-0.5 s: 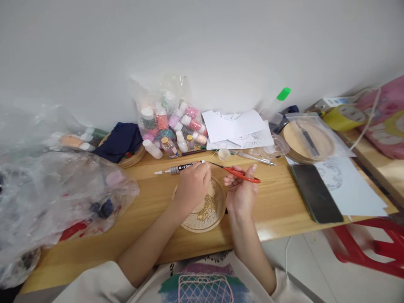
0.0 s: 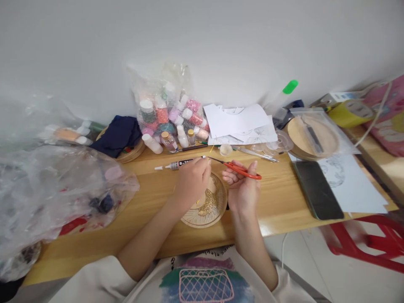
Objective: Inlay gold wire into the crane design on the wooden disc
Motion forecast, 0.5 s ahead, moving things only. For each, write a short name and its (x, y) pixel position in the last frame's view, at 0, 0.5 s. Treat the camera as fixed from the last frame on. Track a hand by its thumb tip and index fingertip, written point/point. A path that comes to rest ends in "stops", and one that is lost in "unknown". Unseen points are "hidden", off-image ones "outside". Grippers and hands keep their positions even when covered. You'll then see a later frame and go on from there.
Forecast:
right hand: (256, 155)/(234, 162) (237, 160)/(230, 163)

